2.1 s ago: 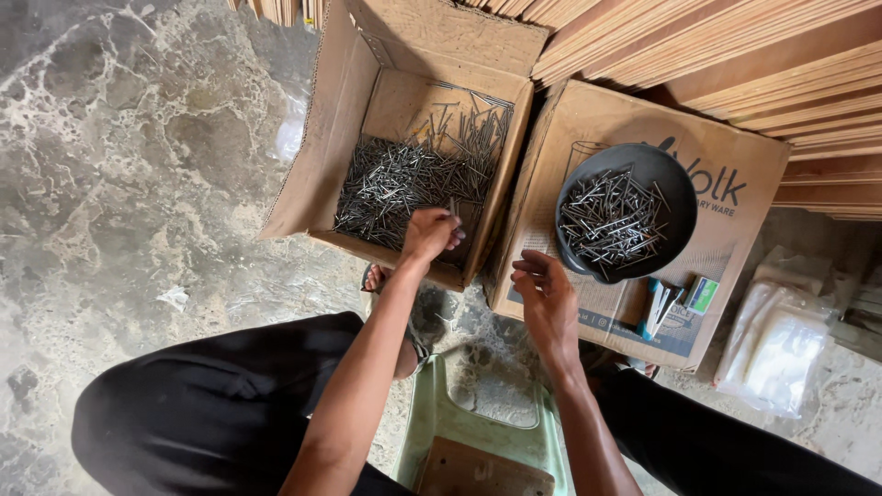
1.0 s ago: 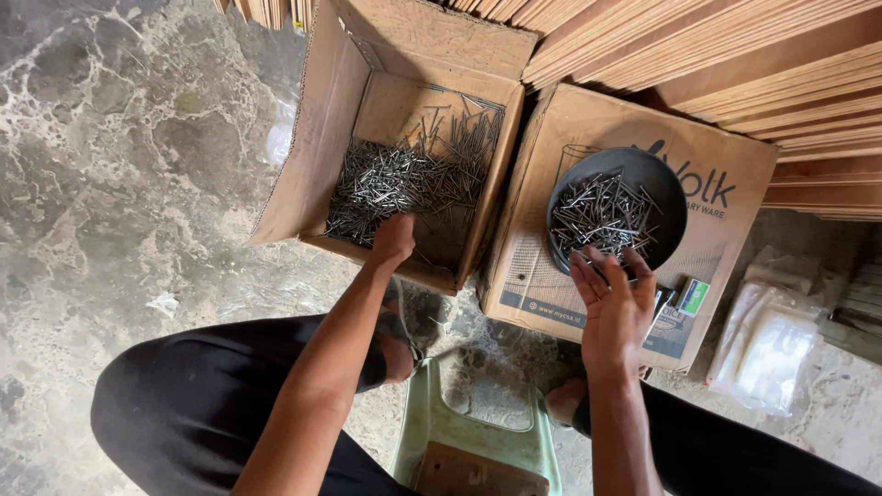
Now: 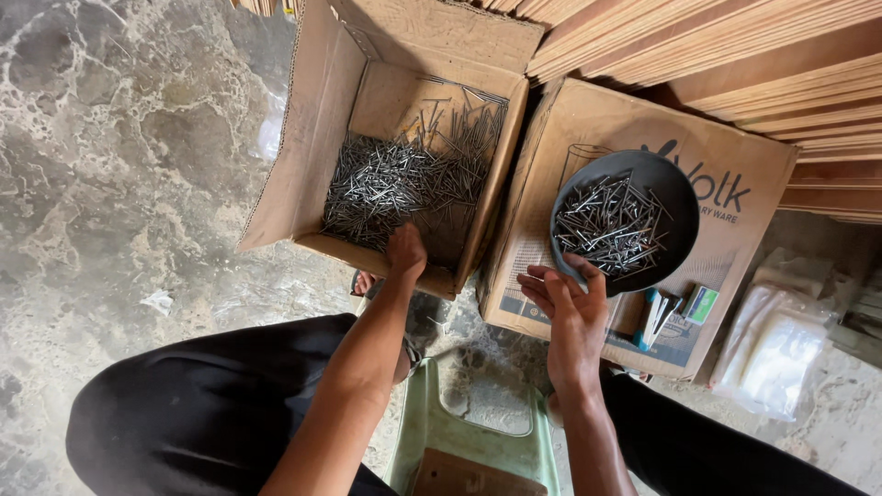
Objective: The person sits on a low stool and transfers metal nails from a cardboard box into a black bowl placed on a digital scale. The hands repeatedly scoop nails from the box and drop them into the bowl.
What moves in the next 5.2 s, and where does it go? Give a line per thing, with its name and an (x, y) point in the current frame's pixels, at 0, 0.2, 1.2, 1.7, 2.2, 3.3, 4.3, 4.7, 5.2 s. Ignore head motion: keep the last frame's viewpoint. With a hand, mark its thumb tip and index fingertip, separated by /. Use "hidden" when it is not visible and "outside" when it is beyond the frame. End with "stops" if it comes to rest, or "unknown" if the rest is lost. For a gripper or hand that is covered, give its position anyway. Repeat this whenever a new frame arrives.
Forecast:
handful of metal nails: hidden hidden (409, 206) (562, 261) (617, 274) hidden hidden hidden hidden
handful of metal nails: hidden hidden hidden hidden hidden hidden (411, 208) (443, 211) (527, 268)
left hand: (412, 239)/(414, 241) (416, 240)/(417, 245) (425, 208)/(427, 216) (567, 283)/(554, 270) (489, 220)/(483, 206) (423, 194)/(426, 198) (414, 215)/(415, 212) (434, 221)/(442, 217) (493, 276)/(532, 258)
right hand: (554, 275)/(569, 259) (548, 277)/(563, 259) (533, 280)/(540, 262) (560, 273)/(568, 247) (652, 275)/(631, 263) (524, 283)/(531, 265) (523, 296)/(529, 271) (521, 304)/(531, 273) (535, 290)/(523, 271)

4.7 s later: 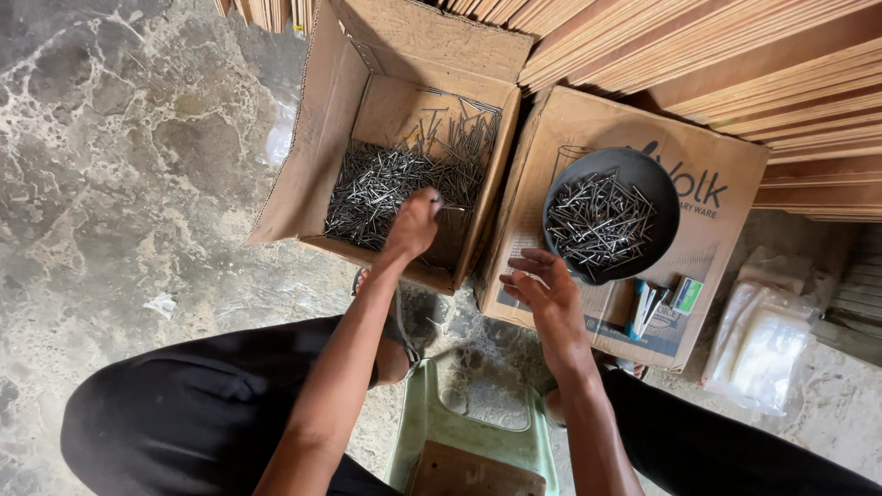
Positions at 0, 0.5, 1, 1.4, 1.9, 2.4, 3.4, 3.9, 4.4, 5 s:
handful of metal nails: (444, 205) (523, 246) (580, 244) (612, 264) (616, 251) hidden hidden hidden hidden hidden
handful of metal nails: hidden hidden hidden hidden hidden hidden (484, 206) (572, 257) hidden hidden
left hand: (436, 214)/(443, 211) (492, 253)/(528, 238) (560, 241)/(573, 237) (601, 278)/(624, 268) (472, 197)/(471, 188) (433, 206)/(426, 192) (492, 215)/(492, 217) (554, 265)/(555, 245) (411, 224)/(415, 204) (422, 205)/(420, 215)
right hand: (519, 277)/(527, 251) (531, 262)/(520, 249) (605, 254)/(602, 240) (630, 257)/(581, 254) (676, 252)/(636, 238) (550, 255)/(554, 237) (532, 256)/(535, 238) (599, 258)/(580, 251) (577, 264)/(586, 247) (520, 266)/(522, 253)

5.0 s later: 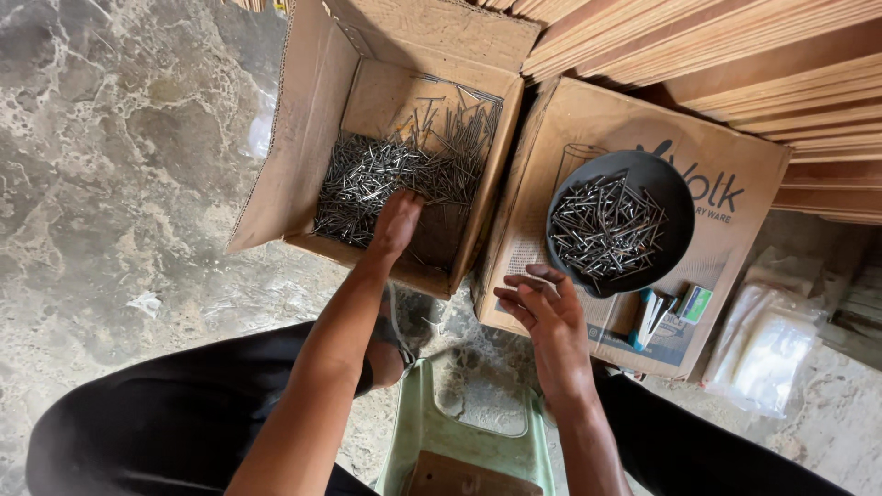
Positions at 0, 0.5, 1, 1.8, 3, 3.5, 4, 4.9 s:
handful of metal nails: hidden (421, 209) (599, 300) hidden hidden hidden hidden hidden
handful of metal nails: hidden hidden hidden hidden (494, 211) (596, 282) hidden hidden
left hand: (419, 206)/(416, 216) (427, 206)/(430, 208) (576, 318)/(605, 308) (426, 216)/(426, 201) (495, 228)/(495, 215) (474, 228)/(472, 214) (437, 214)/(422, 211) (427, 231)/(424, 222)
right hand: (525, 289)/(527, 274) (528, 298)/(531, 274) (631, 294)/(601, 272) (655, 290)/(620, 273) (557, 283)/(552, 260) (620, 284)/(604, 266) (581, 283)/(601, 269) (565, 289)/(576, 271)

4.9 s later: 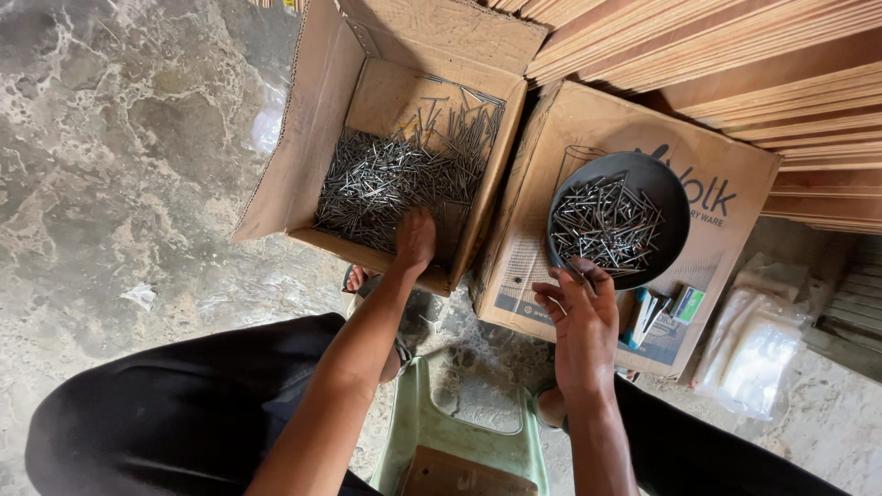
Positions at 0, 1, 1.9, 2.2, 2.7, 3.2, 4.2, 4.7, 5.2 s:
handful of metal nails: hidden hidden hidden hidden hidden (408, 221) (620, 275) hidden hidden
left hand: (427, 228)/(424, 218) (588, 284)/(578, 268) (407, 237)/(397, 242) (401, 241)/(391, 251) (393, 247)/(392, 243) (409, 237)/(405, 236) (494, 201)/(486, 198) (410, 225)/(421, 211) (411, 215)/(409, 219)
right hand: (568, 279)/(579, 263) (597, 271)/(583, 257) (569, 288)/(582, 271) (551, 287)/(562, 268) (549, 285)/(558, 267) (536, 282)/(541, 265) (653, 278)/(640, 257) (606, 278)/(630, 261) (574, 272)/(593, 255)

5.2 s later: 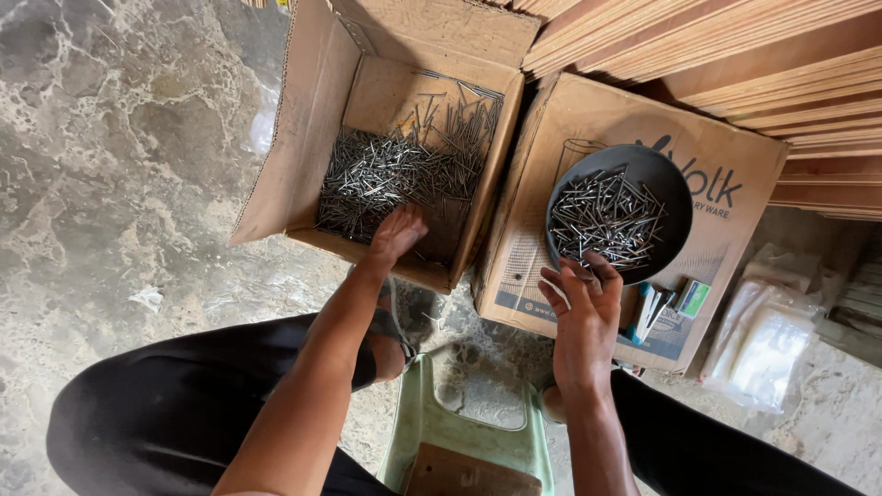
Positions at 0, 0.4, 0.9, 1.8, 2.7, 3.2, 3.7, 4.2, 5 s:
handful of metal nails: hidden (428, 212) (544, 268) hidden hidden hidden hidden hidden hidden
handful of metal nails: hidden hidden hidden hidden (429, 209) (435, 203) (432, 219) (573, 284) hidden
left hand: (410, 215)/(408, 220) (432, 225)/(433, 221) (533, 284)/(538, 267) (406, 221)/(409, 206) (431, 220)/(429, 222) (439, 196)/(437, 192) (443, 214)/(432, 209) (563, 302)/(574, 282) (412, 232)/(418, 224)
right hand: (570, 276)/(589, 258) (562, 281)/(578, 262) (561, 276)/(533, 259) (620, 286)/(641, 275) (574, 284)/(593, 265) (550, 289)/(559, 269) (544, 293)/(550, 274) (603, 283)/(559, 267) (565, 284)/(598, 263)

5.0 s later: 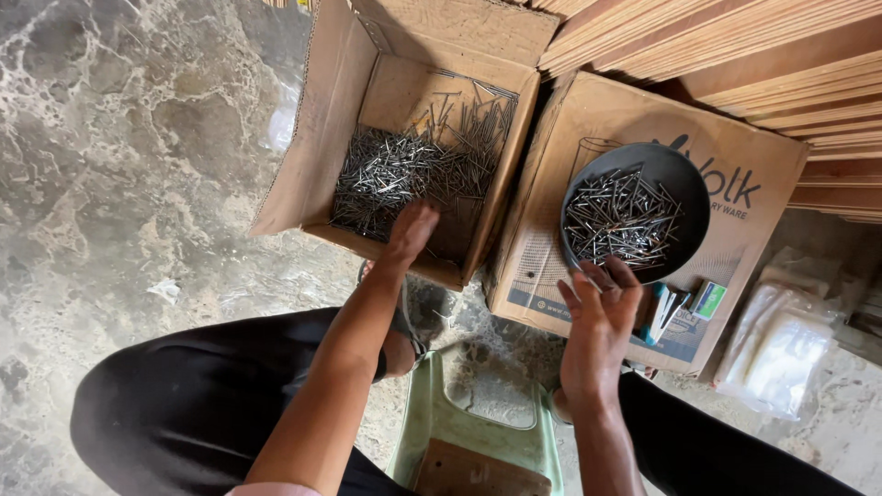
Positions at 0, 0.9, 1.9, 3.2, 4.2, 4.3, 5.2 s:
handful of metal nails: hidden hidden hidden hidden (520, 190) (572, 239) hidden
left hand: (426, 229)/(432, 221) (434, 216)/(433, 216) (574, 278)/(589, 277) (394, 230)/(410, 216) (517, 207)/(519, 201) (563, 243)/(569, 235) (401, 224)/(412, 208)
right hand: (583, 280)/(616, 260) (570, 280)/(598, 260) (600, 261)/(588, 243) (581, 268)/(593, 248) (565, 266)/(559, 246) (593, 262)/(571, 245) (607, 274)/(624, 259)

